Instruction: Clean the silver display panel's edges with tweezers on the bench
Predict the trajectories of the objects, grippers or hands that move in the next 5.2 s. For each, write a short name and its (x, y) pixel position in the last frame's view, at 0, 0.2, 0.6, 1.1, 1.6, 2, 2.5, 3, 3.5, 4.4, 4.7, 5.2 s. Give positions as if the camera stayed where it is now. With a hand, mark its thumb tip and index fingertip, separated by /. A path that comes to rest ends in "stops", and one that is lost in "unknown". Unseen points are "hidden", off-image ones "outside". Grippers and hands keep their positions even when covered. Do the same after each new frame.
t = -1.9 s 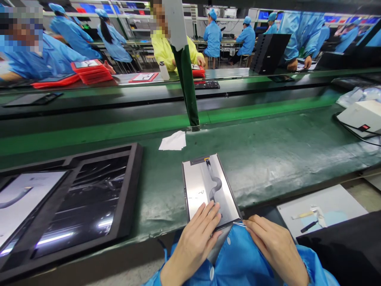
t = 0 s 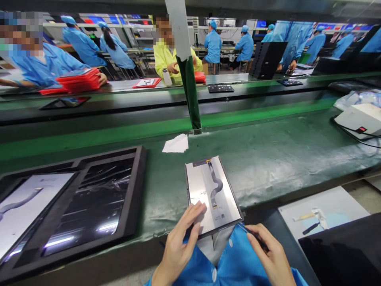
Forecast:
metal tweezers: (249, 231) (250, 232) (252, 226) (251, 222) (249, 218) (249, 219) (248, 220) (247, 224) (250, 221) (247, 221) (245, 224) (244, 223)
left hand: (196, 225)/(202, 209) (191, 224)/(195, 208) (208, 234)/(215, 220) (219, 230)/(227, 216) (231, 226)/(238, 212) (230, 225)/(238, 212) (230, 225)/(238, 213) (229, 224)/(237, 212) (229, 225)/(238, 213) (225, 226)/(236, 215) (224, 224)/(235, 215) (222, 224)/(233, 218)
right hand: (248, 235)/(243, 232) (249, 235)/(244, 233) (256, 233)/(250, 228) (259, 225)/(249, 223) (256, 216)/(250, 221) (251, 215)/(254, 224) (252, 218)/(254, 226) (246, 220)/(252, 231) (252, 219)/(249, 224) (248, 217)/(247, 225) (245, 219)/(247, 229) (242, 224)/(249, 232)

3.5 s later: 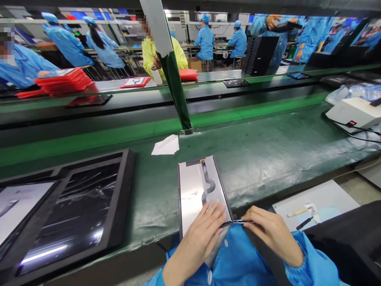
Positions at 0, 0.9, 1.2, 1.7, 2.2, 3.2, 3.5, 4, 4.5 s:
metal tweezers: (242, 222) (239, 222) (237, 225) (236, 225) (237, 225) (236, 227) stops
left hand: (220, 228)/(229, 215) (217, 229)/(227, 217) (215, 227)/(226, 217) (213, 227)/(225, 220) (205, 227)/(233, 228) (213, 225)/(227, 206) stops
right hand: (244, 221)/(241, 225) (240, 219)/(239, 226) (237, 220)/(240, 231) (233, 226)/(241, 233) (231, 225)/(241, 230) (234, 230)/(242, 239) (233, 226)/(240, 239) (233, 228)/(241, 236) (231, 230)/(242, 239)

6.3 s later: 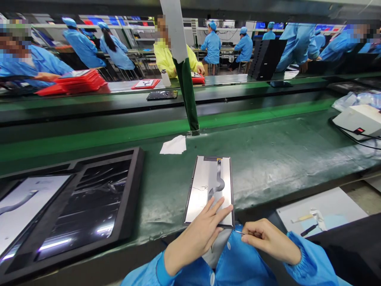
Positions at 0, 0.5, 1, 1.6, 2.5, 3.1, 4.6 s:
metal tweezers: (243, 234) (245, 236) (246, 239) (248, 244) (245, 233) (248, 236) (244, 232)
left hand: (218, 226)/(233, 207) (219, 225)/(233, 207) (219, 225)/(235, 209) (218, 225)/(227, 229) (227, 231)/(231, 227) (228, 224)/(232, 234) (223, 223)/(231, 216)
right hand: (239, 237)/(251, 245) (240, 239)/(253, 248) (241, 242)/(255, 252) (242, 247)/(255, 258) (245, 233)/(240, 236) (251, 240)/(247, 232) (247, 235)/(247, 244)

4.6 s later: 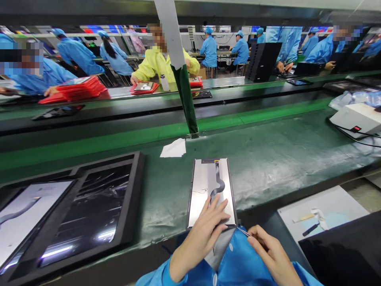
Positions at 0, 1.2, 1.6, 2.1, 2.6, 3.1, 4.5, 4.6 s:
metal tweezers: (245, 233) (249, 232) (248, 232) (257, 230) (252, 223) (250, 222) (247, 221) (247, 221)
left hand: (224, 224)/(231, 217) (233, 223)/(239, 221) (230, 223)/(236, 230) (226, 219)/(233, 225) (231, 225)/(237, 217) (230, 229)/(232, 223) (229, 225)/(235, 208) (229, 225)/(235, 209)
right hand: (248, 236)/(248, 245) (253, 235)/(251, 237) (253, 234)/(247, 236) (261, 235)/(257, 234) (253, 228)/(249, 225) (251, 226)/(247, 226) (234, 218)/(235, 226) (234, 218)/(235, 227)

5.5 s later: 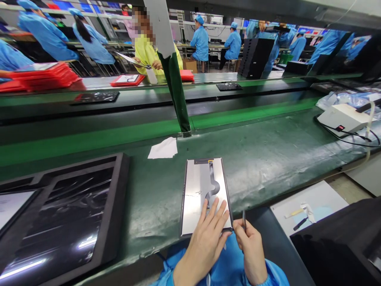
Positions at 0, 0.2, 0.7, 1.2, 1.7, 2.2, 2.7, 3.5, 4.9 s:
metal tweezers: (244, 222) (244, 222) (244, 222) (244, 222) (242, 228) (239, 234) stops
left hand: (226, 228)/(233, 210) (225, 228)/(233, 210) (225, 228)/(231, 211) (225, 228)/(231, 211) (223, 229)/(232, 212) (217, 233)/(228, 219) stops

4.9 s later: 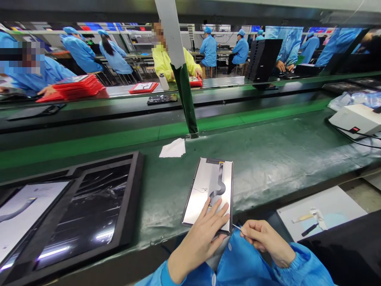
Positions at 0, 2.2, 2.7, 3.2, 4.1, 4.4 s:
silver display panel with ribbon cable: (211, 194) (209, 181) (209, 181) (210, 185) (211, 194) (212, 194)
metal tweezers: (240, 230) (283, 234) hidden hidden (239, 238) (236, 237)
crumpled white wiping cloth: (318, 215) (278, 239) (347, 191) (341, 206) (332, 203) (332, 203)
right hand: (239, 226)/(242, 237) (267, 223)/(266, 223) (334, 173)/(333, 171) (327, 178)/(334, 178) (240, 240)/(234, 237) (237, 239)/(232, 240)

